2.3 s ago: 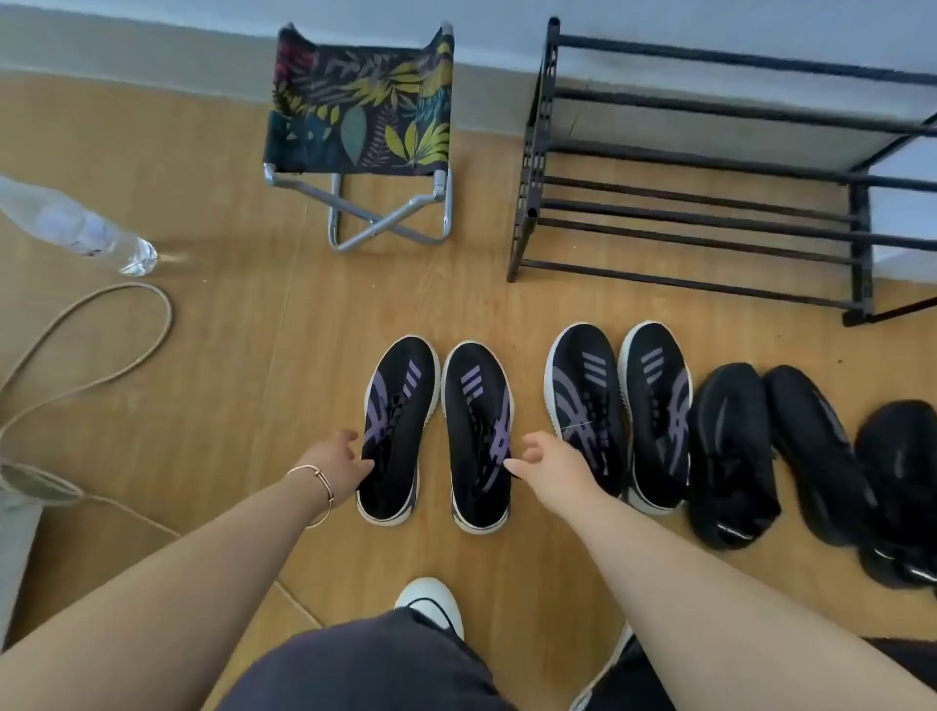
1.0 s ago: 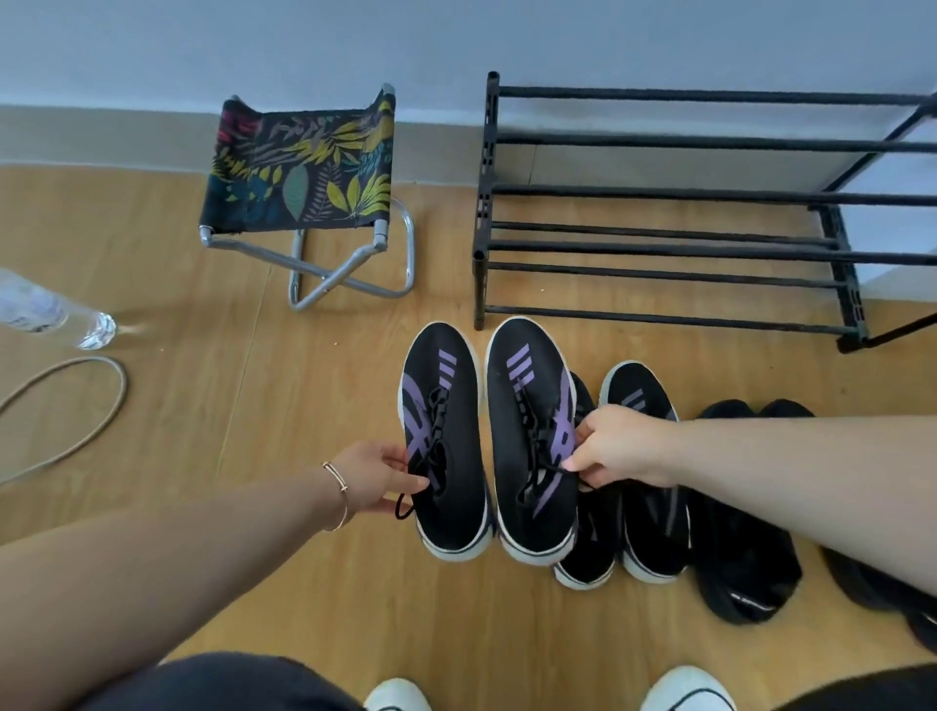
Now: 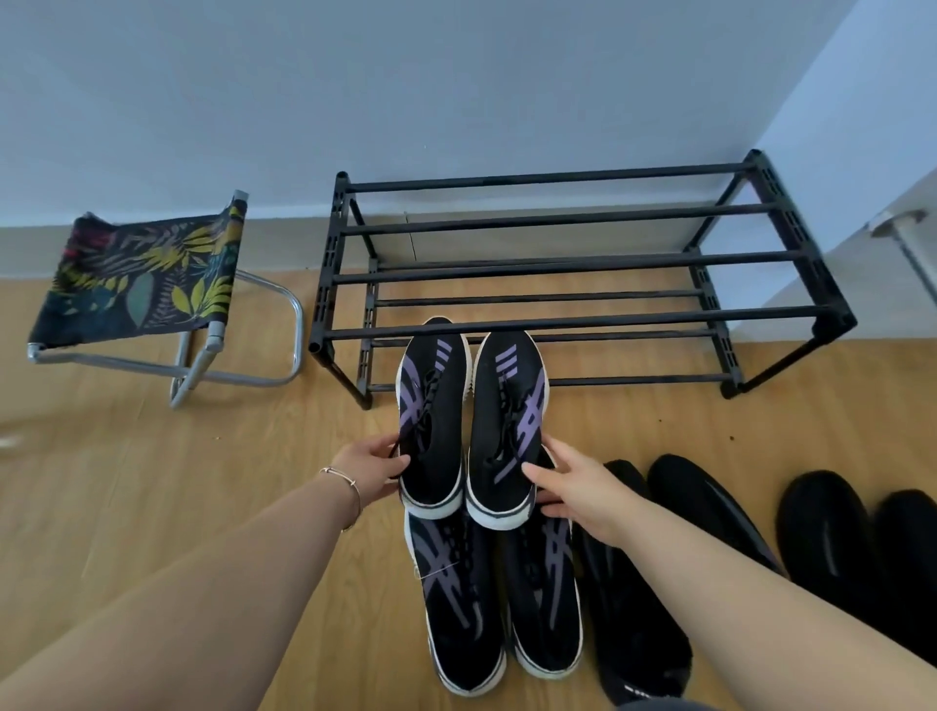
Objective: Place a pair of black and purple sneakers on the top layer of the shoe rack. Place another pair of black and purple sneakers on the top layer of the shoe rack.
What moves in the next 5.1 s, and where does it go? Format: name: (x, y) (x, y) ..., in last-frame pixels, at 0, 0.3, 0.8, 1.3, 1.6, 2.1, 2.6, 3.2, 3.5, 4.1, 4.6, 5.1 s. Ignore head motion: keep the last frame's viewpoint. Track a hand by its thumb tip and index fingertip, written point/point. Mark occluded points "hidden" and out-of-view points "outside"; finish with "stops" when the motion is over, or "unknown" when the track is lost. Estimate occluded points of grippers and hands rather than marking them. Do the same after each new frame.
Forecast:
black and purple sneaker: (432, 419) (433, 422) (427, 411) (406, 335) (396, 321) (388, 313) (379, 347) stops
black and purple sneaker: (507, 427) (509, 427) (507, 411) (485, 335) (473, 321) (468, 317) (483, 358) stops
black and purple sneaker: (457, 598) (457, 598) (457, 598) (457, 598) (457, 598) (457, 598) (457, 598) (457, 598) (448, 568) (453, 551) (447, 458) (382, 259)
black and purple sneaker: (543, 586) (543, 586) (543, 586) (543, 586) (543, 586) (543, 586) (543, 586) (543, 586) (526, 550) (545, 542) (562, 449) (482, 253)
left hand: (407, 462)/(404, 440) (421, 497)/(410, 483) (420, 479)/(404, 467) (407, 404)/(393, 393) (396, 383)/(381, 376) (394, 382)/(384, 366) (425, 503)/(400, 465) (435, 621)/(411, 599) (432, 650)/(421, 606) (427, 643)/(421, 594) (414, 569)/(406, 518) (346, 337)/(353, 313)
right hand: (521, 467)/(532, 427) (514, 514)/(527, 504) (528, 485)/(536, 473) (508, 398)/(512, 391) (498, 382)/(499, 376) (490, 380)/(501, 370) (527, 513)/(538, 475) (564, 610)/(577, 551) (555, 619)/(568, 574) (575, 632)/(584, 585) (604, 560)/(614, 513) (506, 329)/(524, 292)

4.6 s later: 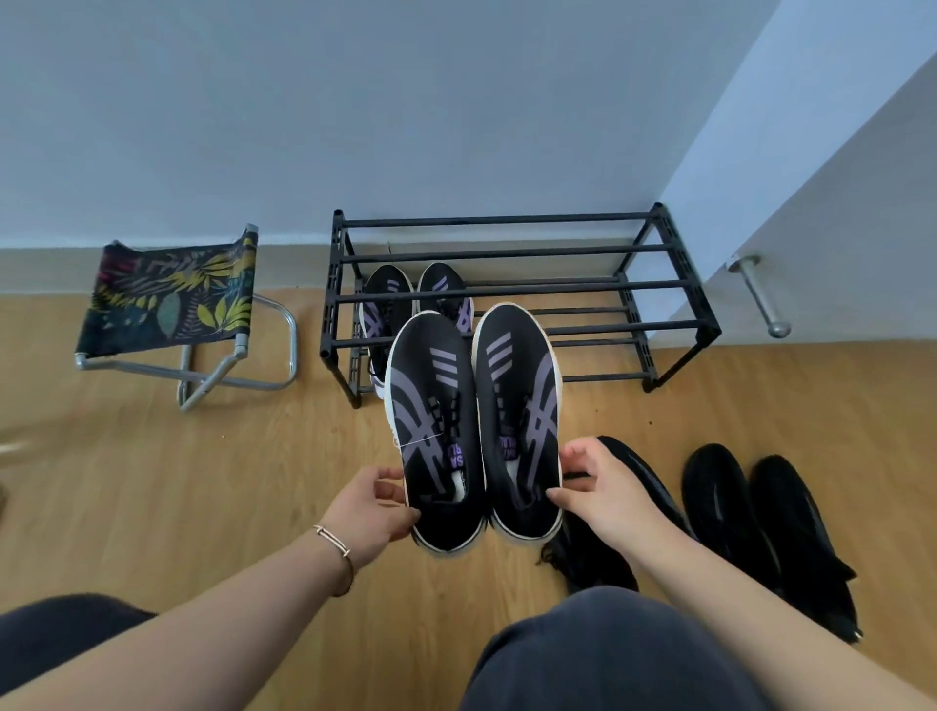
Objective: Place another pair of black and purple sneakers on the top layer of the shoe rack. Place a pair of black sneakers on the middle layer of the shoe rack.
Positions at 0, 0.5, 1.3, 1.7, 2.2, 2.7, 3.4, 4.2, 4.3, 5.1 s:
black and purple sneaker: (436, 431) (384, 285) (374, 270) stops
black and purple sneaker: (518, 421) (457, 280) (441, 263) stops
black knit sneaker: (589, 557) (589, 557) (589, 557) (589, 557) (589, 557) (589, 557) (589, 557) (577, 509) (573, 510) (573, 478)
black knit sneaker: (646, 481) (646, 481) (646, 481) (646, 481) (646, 481) (646, 481) (646, 481) (638, 511) (633, 515) (630, 511)
left hand: (412, 517)/(404, 481) (355, 344)/(359, 326) (345, 305)/(342, 286) (366, 292)/(346, 251) (487, 312)/(473, 249) (569, 408)/(562, 361) (556, 527)/(530, 503) (553, 548)/(530, 522) (555, 561)/(538, 534) (544, 528)/(536, 500)
right hand: (549, 497)/(555, 464) (477, 337)/(490, 310) (460, 296)/(466, 281) (474, 292)/(497, 255) (576, 329)/(590, 262) (697, 447)/(711, 396) (677, 514)/(685, 515) (648, 552)/(661, 541) (642, 558)/(655, 548) (632, 554)/(636, 538)

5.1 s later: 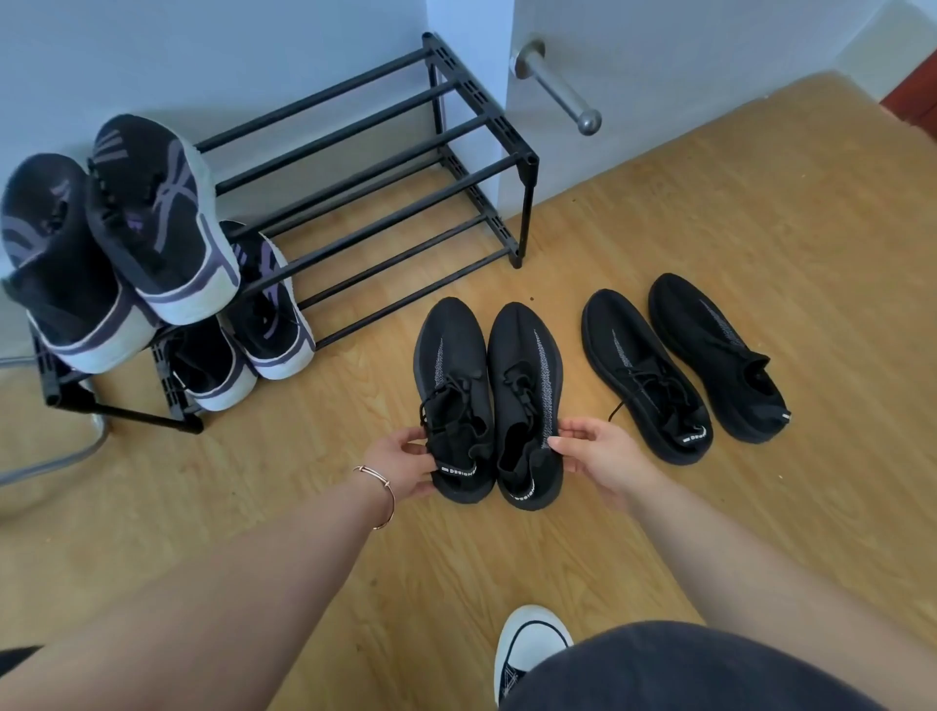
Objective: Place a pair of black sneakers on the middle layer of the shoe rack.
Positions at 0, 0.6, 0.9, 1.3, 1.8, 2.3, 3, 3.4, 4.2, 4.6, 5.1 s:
black knit sneaker: (455, 399) (425, 355) (384, 298) (340, 249) (337, 248) (338, 249) (312, 170) (317, 168) (313, 157) (312, 159) (309, 166)
black knit sneaker: (526, 405) (513, 355) (476, 289) (425, 229) (424, 232) (424, 232) (394, 146) (394, 139) (393, 131) (388, 128) (380, 122)
left hand: (446, 464)/(434, 438) (412, 433)/(398, 398) (369, 378)/(357, 342) (334, 304)/(329, 290) (305, 292)/(319, 286) (325, 309)/(312, 289) (296, 204)/(298, 195) (308, 208)/(308, 198) (302, 194)/(309, 191) (291, 176)/(281, 187) (296, 161)/(221, 55)
right hand: (547, 447)/(550, 427) (543, 402)/(541, 380) (515, 331)/(507, 311) (456, 251)/(451, 240) (454, 260)/(460, 238) (462, 290)/(458, 240) (428, 168)/(426, 153) (427, 143)/(429, 135) (427, 142)/(430, 138) (436, 128)/(438, 118) (407, 140)/(418, 35)

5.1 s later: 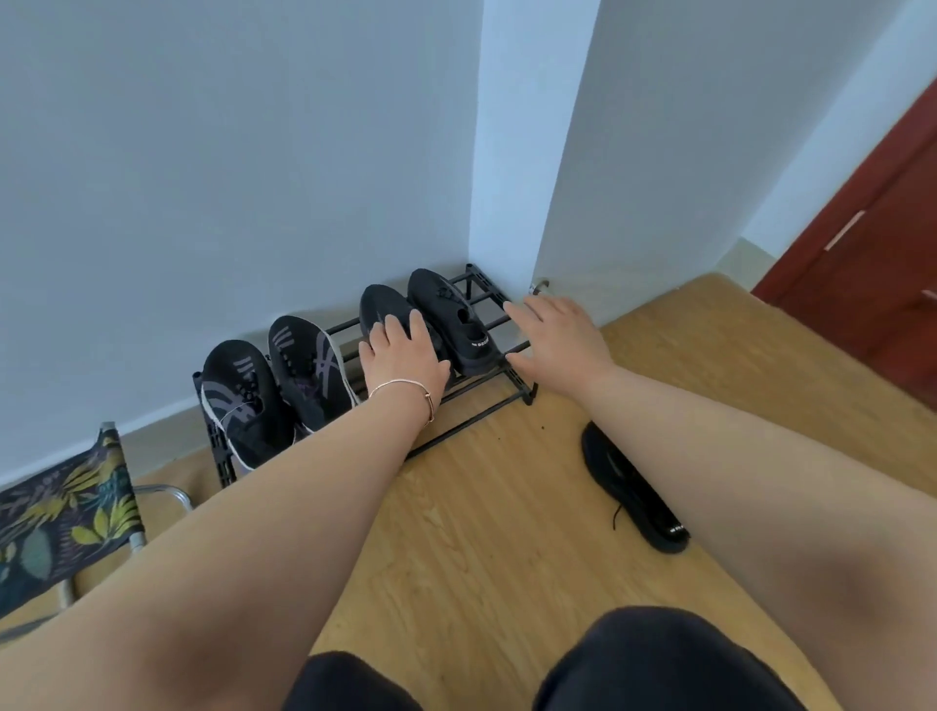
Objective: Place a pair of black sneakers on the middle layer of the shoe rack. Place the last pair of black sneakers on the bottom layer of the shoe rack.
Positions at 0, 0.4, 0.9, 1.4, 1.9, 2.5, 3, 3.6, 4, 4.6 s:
black knit sneaker: (632, 488) (632, 488) (632, 488) (632, 488) (631, 484) (625, 477) (572, 475) (486, 473) (459, 451) (455, 446)
black knit sneaker: (680, 457) (680, 457) (680, 457) (680, 457) (677, 466) (675, 470) (625, 462) (533, 450) (503, 428) (497, 425)
left hand: (443, 359)/(408, 309) (543, 350)/(512, 304) (617, 423)/(584, 382) (641, 496)/(602, 495) (656, 519)/(638, 521) (631, 504)/(617, 505) (577, 506)/(561, 506) (491, 504)/(490, 505) (464, 473)/(458, 476) (456, 464)/(453, 467)
right hand: (509, 352)/(511, 305) (628, 364)/(627, 319) (692, 411)/(693, 379) (700, 464)/(708, 462) (709, 497)/(712, 493) (703, 500)/(701, 499) (659, 493)/(653, 488) (563, 467)/(559, 466) (529, 439)/(528, 438) (524, 439)/(521, 433)

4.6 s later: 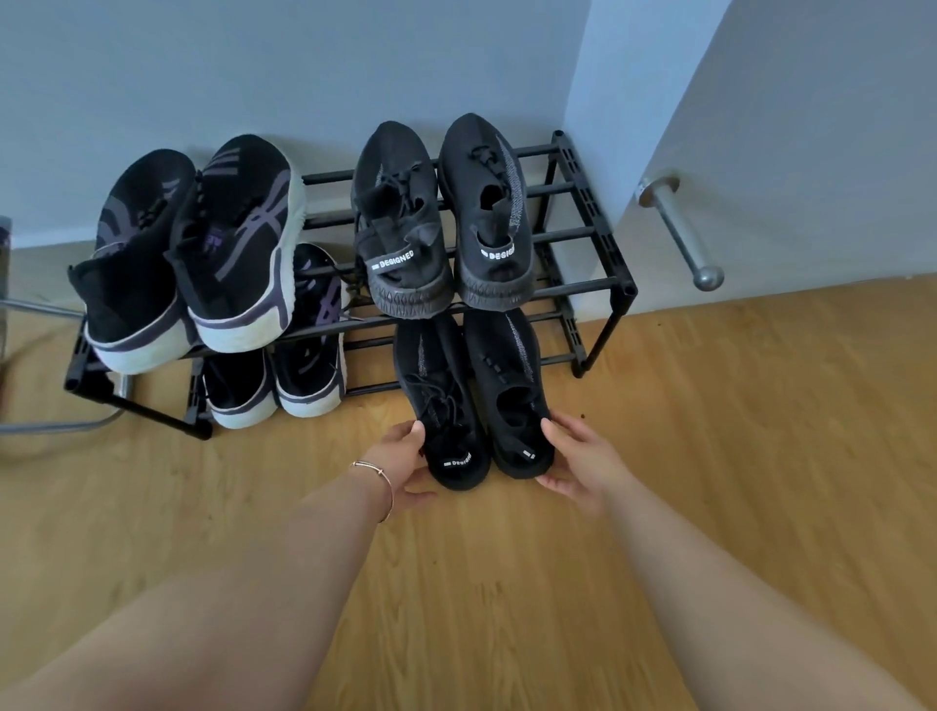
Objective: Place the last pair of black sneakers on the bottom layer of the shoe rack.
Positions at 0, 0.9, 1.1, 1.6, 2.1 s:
black knit sneaker: (441, 397) (441, 380) (440, 366) (438, 368) (435, 342)
black knit sneaker: (509, 390) (509, 374) (510, 358) (508, 358) (506, 337)
left hand: (427, 424)/(427, 424) (439, 434)/(425, 431) (433, 399)/(424, 401) (433, 402)/(418, 400) (429, 380)/(413, 362)
right hand: (539, 426)/(543, 414) (532, 425)/(540, 424) (530, 393)/(537, 393) (520, 403)/(539, 400) (517, 366)/(534, 356)

